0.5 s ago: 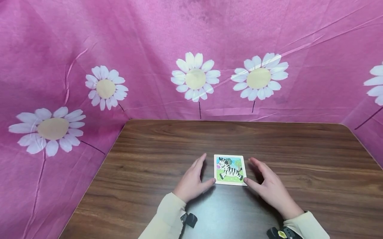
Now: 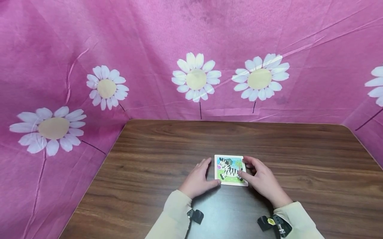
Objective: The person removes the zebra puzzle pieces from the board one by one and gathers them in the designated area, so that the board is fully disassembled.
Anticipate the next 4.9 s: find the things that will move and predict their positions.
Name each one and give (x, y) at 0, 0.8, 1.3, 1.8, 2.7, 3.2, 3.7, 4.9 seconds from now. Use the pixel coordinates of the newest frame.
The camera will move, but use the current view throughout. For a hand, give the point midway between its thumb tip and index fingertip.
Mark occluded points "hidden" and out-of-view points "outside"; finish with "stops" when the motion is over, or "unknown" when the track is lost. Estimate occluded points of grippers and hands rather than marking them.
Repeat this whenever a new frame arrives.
left hand: (219, 171) (222, 175) (222, 176) (223, 175) (222, 174) (221, 170) (213, 165) (214, 165)
right hand: (246, 166) (240, 164) (228, 161) (224, 164) (245, 157) (246, 156) (243, 155) (241, 155)

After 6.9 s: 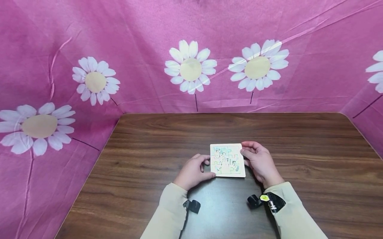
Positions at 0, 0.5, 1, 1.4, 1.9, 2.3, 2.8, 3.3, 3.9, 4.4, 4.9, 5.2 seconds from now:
blue corner puzzle piece with zebra head: (218, 151) (218, 151) (218, 151) (218, 151) (218, 151) (218, 151) (209, 158) (210, 157) (210, 157) stops
right hand: (246, 148) (247, 151) (249, 153) (246, 152) (232, 152) (222, 156) (220, 157) (221, 157) (223, 156) stops

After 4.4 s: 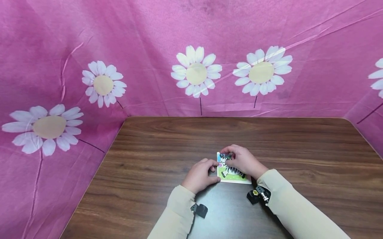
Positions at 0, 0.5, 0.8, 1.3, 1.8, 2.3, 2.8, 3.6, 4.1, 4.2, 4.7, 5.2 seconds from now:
blue corner puzzle piece with zebra head: (223, 157) (223, 157) (223, 157) (221, 159) (225, 157) (235, 156) (246, 155) (260, 152) (263, 152) stops
right hand: (227, 159) (228, 159) (228, 158) (226, 159) (228, 159) (241, 158) (251, 157) (265, 153) (270, 154) (270, 153) (264, 154) (243, 164)

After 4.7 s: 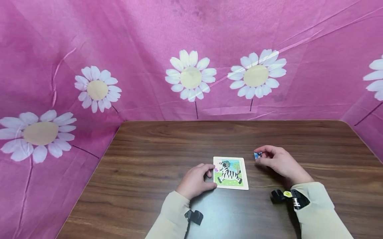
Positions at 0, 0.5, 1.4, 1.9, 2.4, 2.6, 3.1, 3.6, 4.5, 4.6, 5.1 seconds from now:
puzzle piece with dark green tree: (229, 164) (229, 164) (230, 165) (230, 167) (229, 164) (231, 161) (244, 158) (260, 157) (267, 163) (268, 162) (279, 159)
right hand: (260, 158) (238, 168) (235, 168) (234, 166) (238, 165) (241, 162) (256, 160) (273, 157) (274, 166) (277, 167) (287, 160)

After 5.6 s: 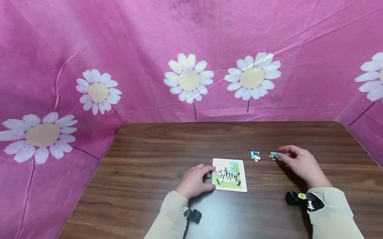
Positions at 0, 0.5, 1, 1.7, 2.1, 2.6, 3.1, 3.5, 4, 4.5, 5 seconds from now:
light green and blue corner puzzle piece: (235, 166) (235, 166) (235, 166) (233, 166) (230, 164) (231, 165) (230, 164) (231, 164) (230, 165) (236, 164) (253, 157)
right hand: (284, 154) (248, 165) (242, 169) (238, 169) (238, 168) (238, 170) (239, 171) (239, 165) (237, 166) (244, 165) (260, 159)

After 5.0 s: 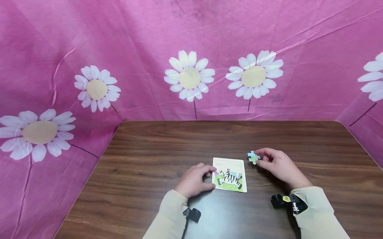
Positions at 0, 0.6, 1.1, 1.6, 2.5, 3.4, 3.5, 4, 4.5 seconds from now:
light green and blue corner puzzle piece: (254, 157) (270, 157) (278, 155) (289, 155) (295, 156) stops
right hand: (260, 159) (278, 157) (287, 155) (298, 156) (306, 153) (244, 164) (238, 168) (228, 176) (232, 176)

